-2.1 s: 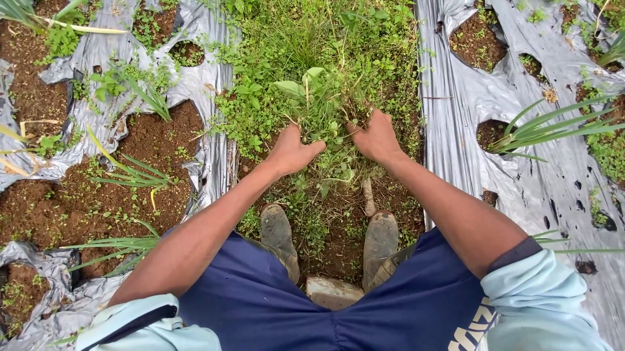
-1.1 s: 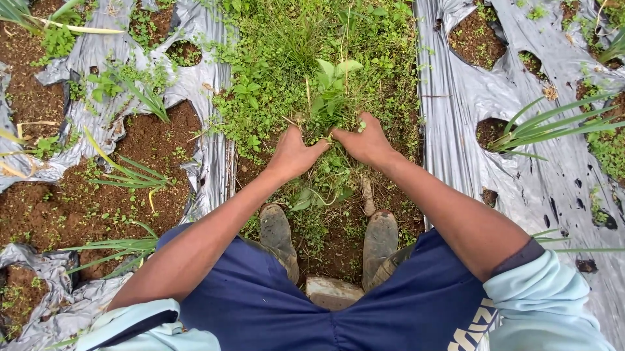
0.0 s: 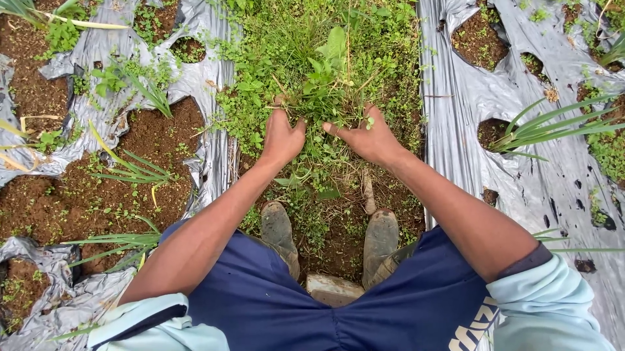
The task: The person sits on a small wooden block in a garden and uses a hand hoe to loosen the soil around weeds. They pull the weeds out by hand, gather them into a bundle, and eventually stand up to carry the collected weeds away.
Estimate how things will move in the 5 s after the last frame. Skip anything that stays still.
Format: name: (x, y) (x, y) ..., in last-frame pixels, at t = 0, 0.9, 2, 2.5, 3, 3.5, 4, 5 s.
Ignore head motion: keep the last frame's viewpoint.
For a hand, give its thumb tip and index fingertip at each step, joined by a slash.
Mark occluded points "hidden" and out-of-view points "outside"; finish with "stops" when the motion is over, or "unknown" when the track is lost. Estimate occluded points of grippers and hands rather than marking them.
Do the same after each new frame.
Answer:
bundle of pulled green weeds: (325, 93) (344, 102) (332, 106) (327, 115) (328, 130) (326, 119) (325, 119) (324, 126)
left hand: (296, 125)/(290, 112) (325, 136)/(315, 129) (336, 150)/(313, 153) (324, 154)/(315, 151) (308, 155)/(300, 159) (319, 151)/(303, 147) (312, 149)/(300, 137) (297, 151)/(304, 121)
right hand: (329, 135)/(364, 108) (358, 131)/(370, 112) (340, 139)/(358, 113) (345, 145)/(346, 113) (356, 157)/(342, 129) (338, 157)/(348, 102) (343, 155)/(345, 121) (356, 160)/(344, 134)

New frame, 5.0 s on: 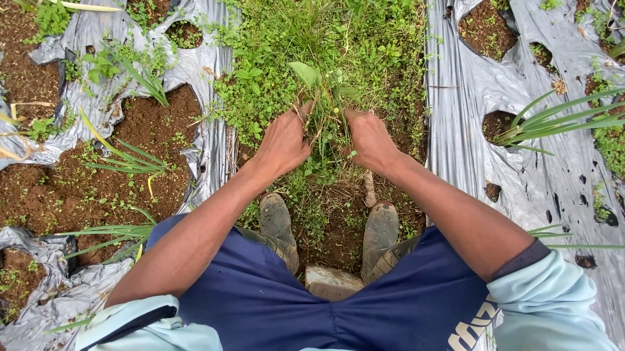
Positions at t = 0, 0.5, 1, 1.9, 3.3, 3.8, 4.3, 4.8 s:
bundle of pulled green weeds: (326, 117) (327, 125) (326, 109) (325, 116) (338, 106) (341, 135) (312, 141) (318, 129)
left hand: (298, 143)/(306, 112) (301, 143)/(309, 135) (290, 139)/(298, 105) (303, 143)/(301, 136) (336, 140)/(315, 127) (330, 175)/(308, 149) (315, 168)/(296, 167) (302, 150)/(286, 138)
right hand: (358, 153)/(346, 126) (355, 135)/(347, 135) (357, 133)/(365, 102) (348, 146)/(351, 120) (344, 130)/(364, 105) (357, 123)/(384, 122) (322, 165)/(332, 143) (348, 142)/(354, 125)

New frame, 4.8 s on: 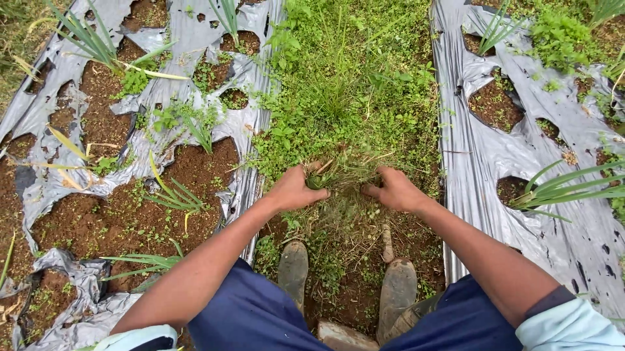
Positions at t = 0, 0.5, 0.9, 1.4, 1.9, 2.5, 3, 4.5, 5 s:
bundle of pulled green weeds: (342, 180) (347, 172) (338, 174) (337, 178) (336, 185) (340, 181) (341, 178) (342, 184) (344, 212)
left hand: (327, 198)/(313, 187) (343, 197)/(329, 190) (334, 186)/(314, 179) (337, 188)/(318, 170) (338, 205)/(319, 194) (342, 201)/(321, 193) (340, 194)/(316, 186) (338, 192)/(319, 176) (333, 219)/(327, 196)
right hand: (369, 194)/(374, 179) (364, 189)/(369, 164) (353, 197)/(357, 170) (344, 214)/(353, 185) (349, 206)/(359, 208) (355, 198)/(361, 191) (357, 193)/(364, 184) (331, 207)/(353, 192) (352, 212)/(367, 191)

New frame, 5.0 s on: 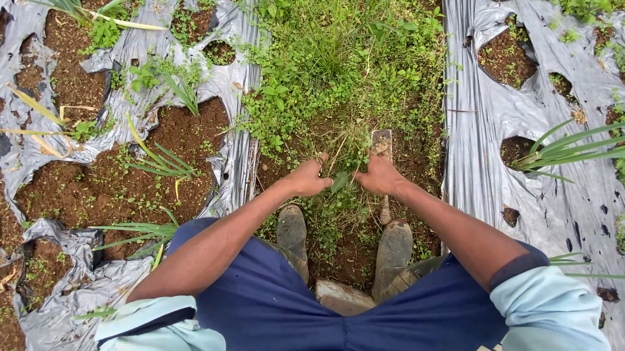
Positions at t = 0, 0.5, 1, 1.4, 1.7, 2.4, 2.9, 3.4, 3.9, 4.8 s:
hand hoe with wooden handle: (383, 156) (383, 156) (383, 156) (376, 167) (379, 176) (318, 206) (320, 144) (329, 146) (329, 146) (255, 111)
left hand: (330, 184)/(324, 160) (317, 203)/(309, 196) (344, 222)/(329, 204) (338, 222)/(327, 203) (325, 218)/(321, 198) (314, 215)/(306, 203) (272, 167)/(253, 158) (299, 131)/(289, 106) (277, 134)/(285, 126) (235, 163)/(231, 143)
right hand: (350, 176)/(366, 154) (373, 202)/(382, 192) (375, 208)/(396, 200) (362, 191)/(377, 194) (361, 183)/(378, 184) (320, 220)/(325, 218) (323, 192)/(326, 191) (335, 202)/(342, 200) (334, 199)/(336, 203) (268, 174)/(273, 175)

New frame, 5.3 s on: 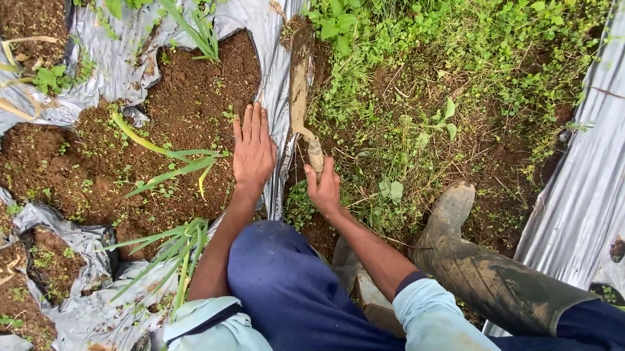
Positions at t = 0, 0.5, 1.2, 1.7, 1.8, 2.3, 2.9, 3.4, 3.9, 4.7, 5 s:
hand hoe with wooden handle: (301, 98) (296, 96) (311, 95) (324, 87) (347, 87) (352, 90) (410, 81) (330, 100) (375, 90) (429, 100) (419, 120)
right hand: (306, 168)/(315, 163) (304, 163)/(311, 161) (316, 156)/(323, 156) (338, 140)/(343, 139) (347, 136)/(352, 138) (354, 137)/(360, 137) (380, 138)/(383, 137) (340, 158)/(347, 156) (375, 139)/(382, 138) (402, 143)/(406, 143) (404, 175)/(407, 175)

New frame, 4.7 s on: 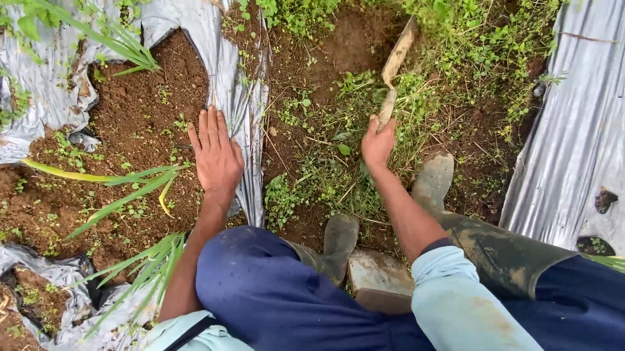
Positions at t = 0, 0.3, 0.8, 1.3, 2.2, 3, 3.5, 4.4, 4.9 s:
hand hoe with wooden handle: (394, 70) (386, 94) (570, 61) (488, 59) (422, 81) (419, 57) (430, 34) (372, 36) (393, 52)
right hand: (373, 120)/(378, 120) (379, 154)/(383, 154) (492, 115)/(507, 113) (429, 109)/(445, 103) (401, 133)/(409, 124) (404, 112)/(412, 104) (397, 92)/(406, 88) (370, 85)/(375, 75) (395, 111)/(400, 99)

